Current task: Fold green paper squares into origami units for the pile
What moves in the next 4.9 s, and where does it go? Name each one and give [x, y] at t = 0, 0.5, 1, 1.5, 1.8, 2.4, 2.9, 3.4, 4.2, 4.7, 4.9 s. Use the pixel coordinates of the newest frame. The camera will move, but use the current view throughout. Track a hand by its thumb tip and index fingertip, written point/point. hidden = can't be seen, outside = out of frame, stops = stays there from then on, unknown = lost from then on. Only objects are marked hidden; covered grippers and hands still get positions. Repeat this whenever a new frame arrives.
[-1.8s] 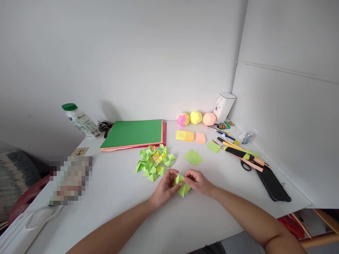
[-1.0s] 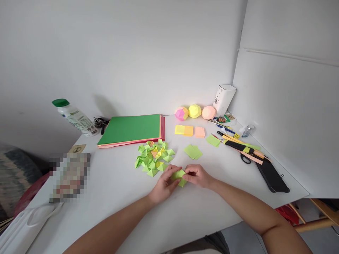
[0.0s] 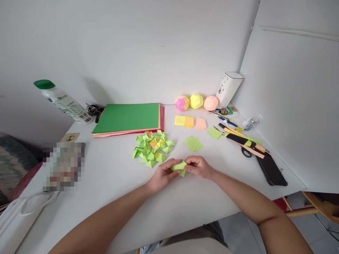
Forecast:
left hand: [180, 172]/[183, 161] [179, 168]/[183, 163] [180, 169]/[184, 166] [181, 169]/[184, 169] [180, 169]/[184, 169] [182, 171]/[183, 170] [182, 168]/[181, 163] [182, 167]/[180, 168] [180, 166]/[176, 168] [177, 164]/[174, 167] [174, 161]/[172, 164]
right hand: [185, 167]/[190, 169] [185, 167]/[187, 169] [185, 166]/[185, 163] [185, 167]/[186, 166] [186, 167]/[186, 167] [185, 167]/[183, 167] stops

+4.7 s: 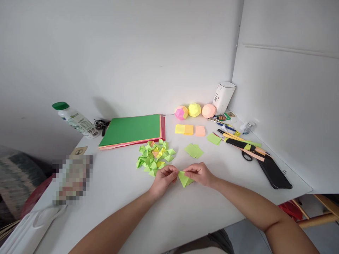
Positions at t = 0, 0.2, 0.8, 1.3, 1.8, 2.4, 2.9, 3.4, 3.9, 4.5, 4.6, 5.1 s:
left hand: [179, 171]/[176, 174] [175, 168]/[173, 172] [180, 175]/[178, 177] [181, 173]/[179, 176] [181, 172]/[179, 176] [183, 177]/[180, 179] [182, 176]/[180, 179] [181, 174]/[179, 178] [180, 172]/[177, 176] [180, 173]/[179, 167] [180, 173]/[180, 167] [178, 172]/[176, 169]
right hand: [186, 174]/[183, 174] [186, 173]/[184, 174] [185, 177]/[183, 177] [186, 175]/[184, 176] [186, 174]/[186, 177] [186, 178]/[188, 181] [188, 178]/[189, 180] [187, 175]/[188, 178] [189, 171]/[189, 173] [187, 169]/[186, 171] [187, 171]/[186, 170] [187, 174]/[184, 173]

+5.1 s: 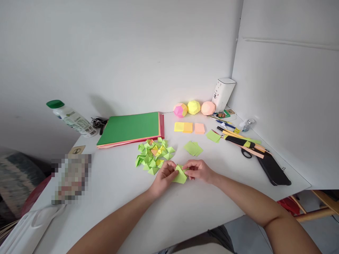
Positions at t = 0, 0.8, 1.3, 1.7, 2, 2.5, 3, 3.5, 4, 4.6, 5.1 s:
left hand: [178, 170]/[176, 167] [181, 175]/[182, 166] [181, 175]/[182, 166] [181, 174]/[181, 167] [181, 174]/[181, 167] [180, 173]/[180, 166] [180, 173]/[182, 170] [180, 171]/[179, 173] [181, 172]/[181, 174] stops

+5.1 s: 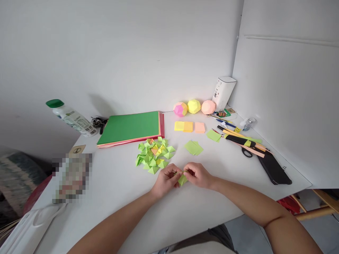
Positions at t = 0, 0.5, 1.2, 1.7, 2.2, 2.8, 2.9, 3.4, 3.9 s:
green origami paper: [182, 180] [184, 181] [183, 179] [185, 174] [180, 170] stops
left hand: [183, 172]/[182, 176] [184, 175]/[173, 181] [181, 172]/[180, 174] [182, 174]/[179, 175] [182, 173]/[181, 163] [182, 173]/[182, 166] stops
right hand: [186, 174]/[188, 175] [186, 175]/[193, 178] [184, 176]/[189, 177] [185, 171]/[182, 167] [186, 170]/[183, 164] [185, 171]/[182, 168] stops

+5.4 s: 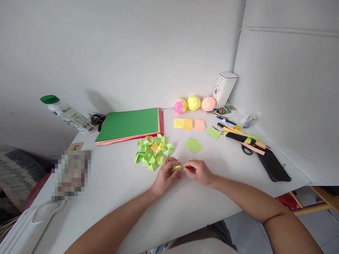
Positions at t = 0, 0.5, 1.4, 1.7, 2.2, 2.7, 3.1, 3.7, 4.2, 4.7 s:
green origami paper: [177, 168] [179, 171] [181, 170] [181, 170] [181, 170] [181, 170] [181, 172] [182, 173] [184, 160] [178, 167]
left hand: [181, 169]/[180, 165] [181, 170]/[183, 174] [180, 169]/[183, 168] [179, 169]/[183, 168] [179, 170]/[183, 167] [179, 170]/[184, 168] [179, 171]/[183, 170] [181, 169]/[175, 175] [177, 165]/[183, 177] [178, 163]/[179, 174]
right hand: [186, 169]/[185, 173] [184, 170]/[185, 172] [184, 169]/[184, 170] [184, 169]/[184, 170] [184, 170]/[184, 169] [184, 169]/[184, 170] [184, 170]/[185, 171] [184, 171]/[188, 172] [191, 163]/[191, 167] [184, 175]/[180, 168]

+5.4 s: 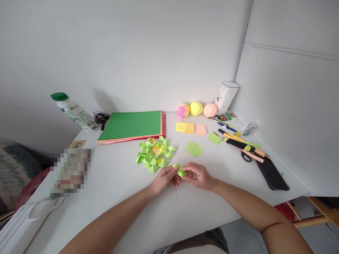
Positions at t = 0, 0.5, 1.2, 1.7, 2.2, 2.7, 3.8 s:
left hand: [179, 166]/[178, 178] [180, 168]/[180, 175] [182, 169]/[178, 177] [182, 171]/[186, 174] [183, 175]/[187, 176] [184, 176]/[186, 181] [183, 174]/[176, 180]
right hand: [185, 179]/[182, 172] [184, 179]/[181, 175] [184, 176]/[181, 178] [184, 172]/[185, 174] [183, 172]/[186, 173] [184, 172]/[186, 174] [187, 176]/[189, 177]

